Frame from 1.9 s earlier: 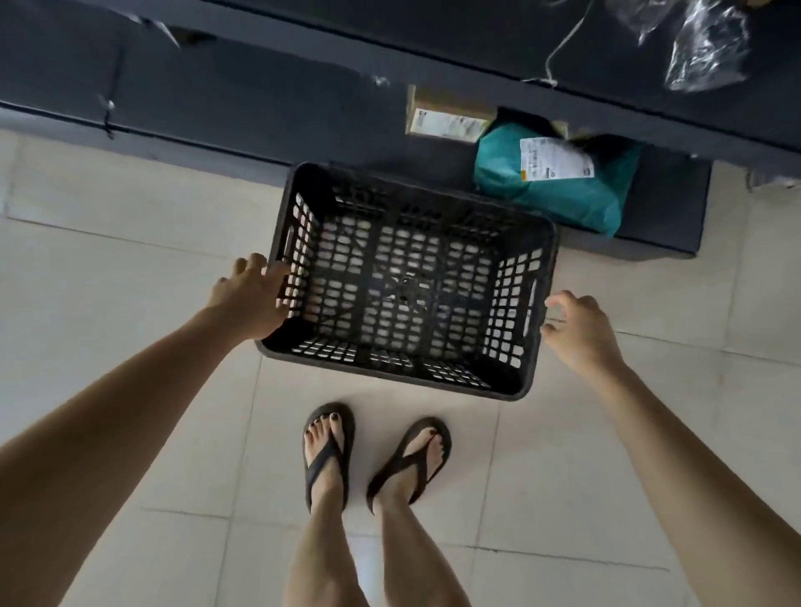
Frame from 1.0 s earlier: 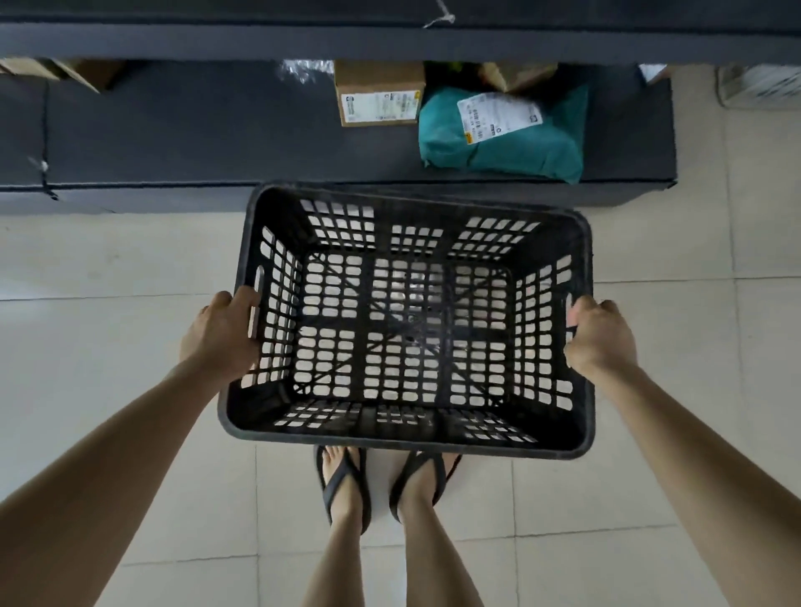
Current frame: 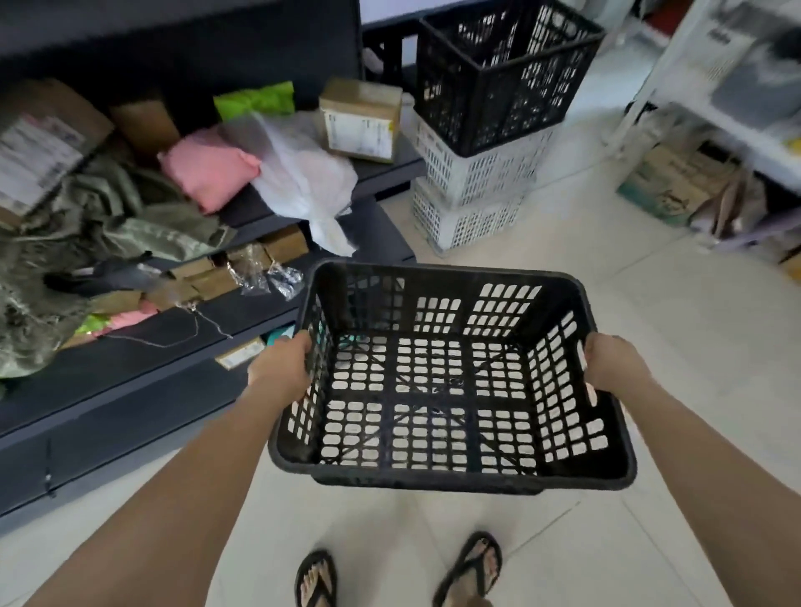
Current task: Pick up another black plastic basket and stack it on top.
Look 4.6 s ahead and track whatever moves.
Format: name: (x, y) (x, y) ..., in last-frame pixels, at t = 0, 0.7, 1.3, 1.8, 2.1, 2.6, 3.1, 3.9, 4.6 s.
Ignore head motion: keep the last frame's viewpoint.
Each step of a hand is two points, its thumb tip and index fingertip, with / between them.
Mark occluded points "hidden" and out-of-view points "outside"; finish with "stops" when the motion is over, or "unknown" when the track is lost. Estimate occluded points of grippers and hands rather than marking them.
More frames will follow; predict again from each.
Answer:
black plastic basket: (447, 382) (603, 248) (609, 50) outside outside outside outside (491, 4) (491, 4)
left hand: (295, 370)/(304, 351) (483, 188)/(482, 184) outside outside outside outside outside (505, 68)/(472, 53) (501, 70)/(467, 57)
right hand: (598, 367)/(593, 358) (766, 184)/(758, 187) outside outside outside outside outside (620, 27)/(604, 16) (595, 43)/(597, 26)

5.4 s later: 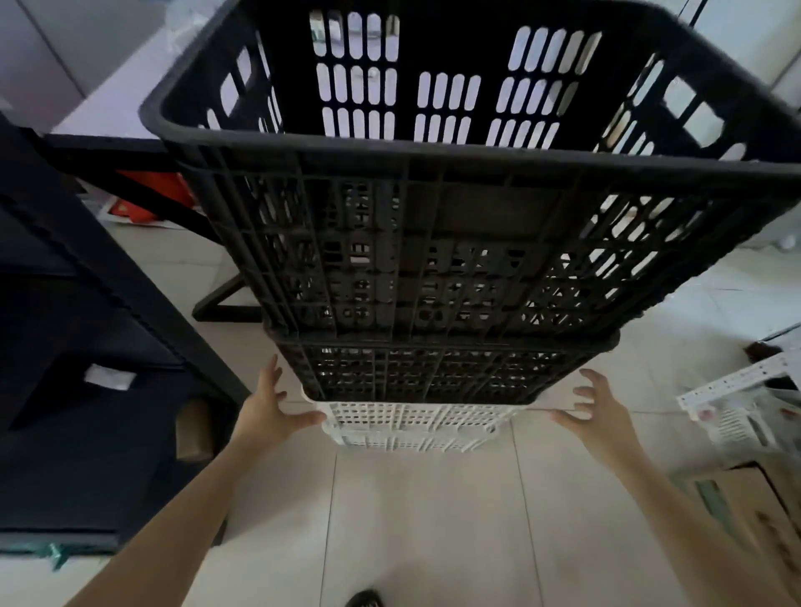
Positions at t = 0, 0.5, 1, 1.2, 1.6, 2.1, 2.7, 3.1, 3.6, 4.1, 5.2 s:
left hand: (324, 417)/(275, 352) (344, 405)/(312, 378) (341, 398)/(318, 389) (341, 401)/(317, 385) (357, 444)/(332, 418) (352, 438)/(332, 416) (353, 437)/(330, 412) (353, 438)/(328, 412) (353, 439)/(333, 421) (353, 440)/(332, 421) (320, 359)/(252, 307)
right hand: (547, 411)/(580, 373) (515, 402)/(546, 394) (518, 392)/(526, 380) (517, 392)/(524, 379) (497, 429)/(500, 414) (474, 436)/(491, 430) (473, 437)/(494, 431) (473, 437)/(494, 431) (472, 438)/(495, 435) (474, 438)/(495, 436) (596, 364)/(644, 317)

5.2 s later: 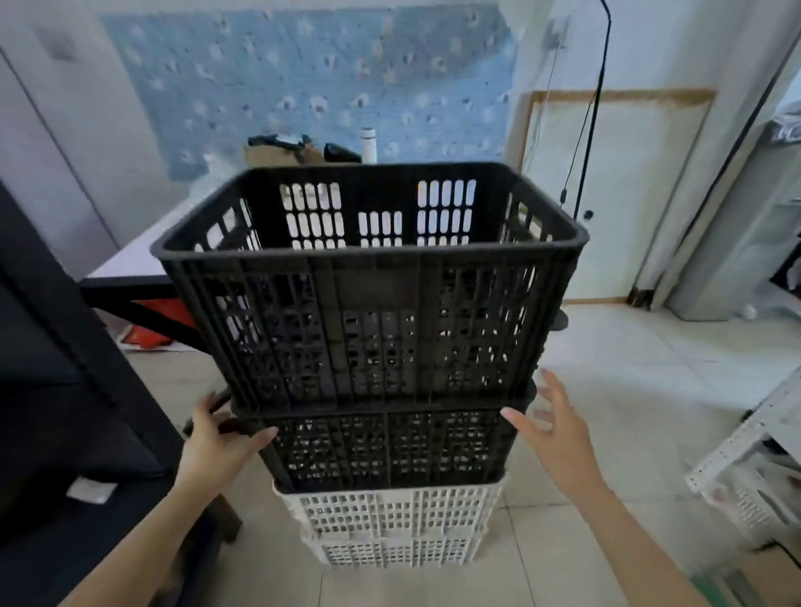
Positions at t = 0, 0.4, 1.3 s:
left hand: (275, 430)/(221, 389) (266, 416)/(237, 391) (270, 382)/(253, 362)
right hand: (505, 411)/(538, 367) (489, 405)/(515, 388) (476, 375)/(503, 361)

